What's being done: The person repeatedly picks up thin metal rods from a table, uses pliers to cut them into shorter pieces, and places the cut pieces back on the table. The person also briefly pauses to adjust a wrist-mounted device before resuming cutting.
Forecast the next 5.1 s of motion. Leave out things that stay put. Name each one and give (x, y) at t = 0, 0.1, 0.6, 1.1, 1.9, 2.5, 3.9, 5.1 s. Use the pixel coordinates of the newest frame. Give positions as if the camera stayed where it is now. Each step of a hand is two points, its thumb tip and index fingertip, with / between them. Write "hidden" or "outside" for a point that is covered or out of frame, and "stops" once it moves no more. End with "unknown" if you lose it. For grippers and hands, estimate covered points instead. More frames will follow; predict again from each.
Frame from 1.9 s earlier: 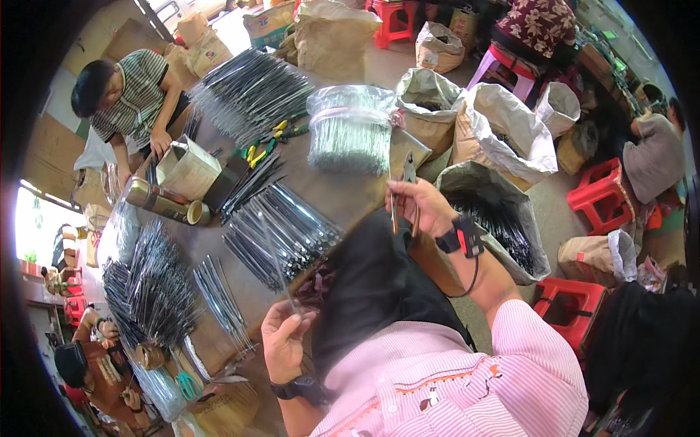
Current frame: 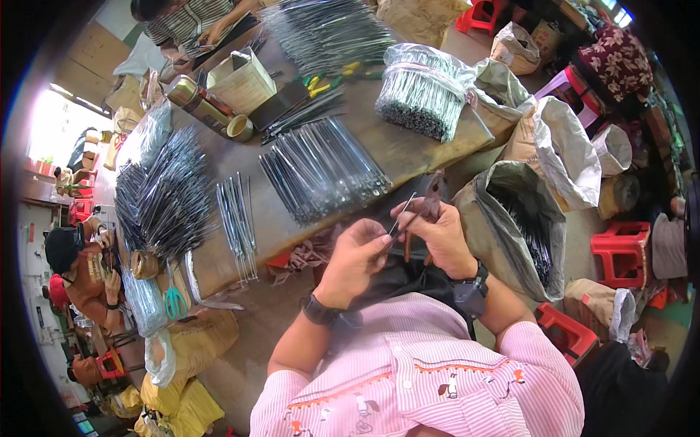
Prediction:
pliers with brown handles: (431, 203) (442, 205) (450, 198) (440, 202) (427, 208) (427, 210) (436, 208) (449, 223)
long hinged metal rib: (383, 243) (405, 242) (399, 226) (389, 211) (388, 214) (386, 218) (390, 223) (427, 269)
short thin metal rod: (402, 212) (402, 213) (419, 209) (414, 215) (407, 217) (406, 220) (411, 223) (417, 224)
left hand: (385, 235)/(382, 235) (387, 237)/(383, 231) (394, 246)/(397, 235) (392, 247)/(400, 230) (392, 246)/(398, 232) (390, 247)/(399, 235) (395, 253)/(394, 258) (394, 248)/(394, 240)
right hand: (407, 217)/(402, 213) (429, 208)/(419, 205) (433, 197)/(429, 199) (426, 199)/(422, 203) (417, 201)/(409, 206) (414, 208)/(409, 206) (417, 212)/(416, 205) (425, 228)/(419, 227)

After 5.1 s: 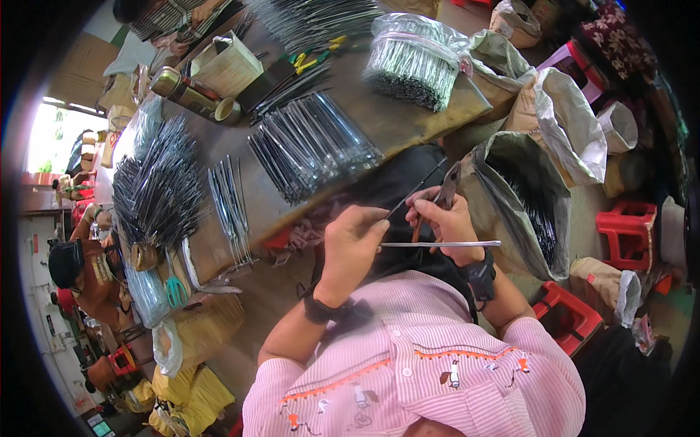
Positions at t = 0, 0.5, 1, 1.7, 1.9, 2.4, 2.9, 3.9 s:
pliers with brown handles: (444, 196) (441, 201) (450, 212) (469, 184) (466, 183) (461, 180) (463, 183) (455, 185)
long hinged metal rib: (421, 245) (428, 250) (439, 255) (442, 253) (438, 249) (420, 208) (381, 182) (390, 187)
short thin metal rod: (410, 198) (414, 204) (424, 205) (433, 196) (432, 195) (434, 189) (410, 200) (432, 187)
left hand: (385, 224)/(386, 215) (391, 228)/(391, 218) (400, 228)/(403, 220) (401, 234)/(410, 216) (403, 237)/(412, 222) (402, 237)/(400, 223) (388, 225)/(386, 226) (399, 229)/(399, 230)
right hand: (419, 202)/(412, 201) (408, 213)/(405, 209) (417, 215)/(411, 213) (443, 184)/(436, 191) (442, 184)/(435, 191) (437, 183)/(434, 180) (442, 183)/(435, 178) (432, 187)/(429, 183)

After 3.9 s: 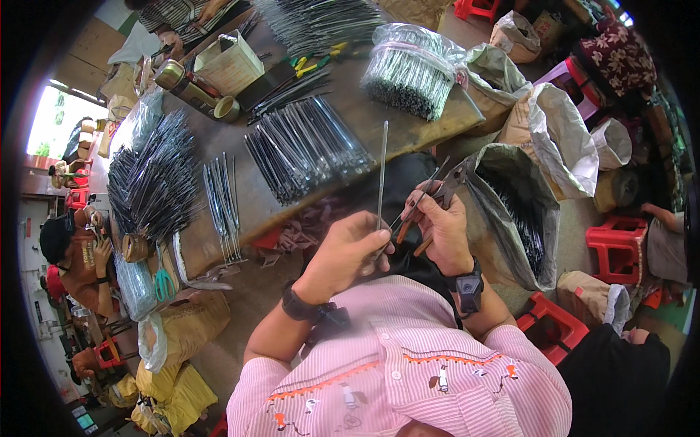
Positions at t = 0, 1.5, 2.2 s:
pliers with brown handles: (444, 192) (469, 195) (426, 194)
long hinged metal rib: (381, 191) (268, 103) hidden
short thin metal rod: (421, 193) (439, 198) (405, 207)
left hand: (387, 232)/(387, 233) (251, 109)/(245, 101) (269, 190)/(262, 194)
right hand: (421, 193)/(419, 189) (461, 184)/(460, 187) (428, 177)/(428, 181)

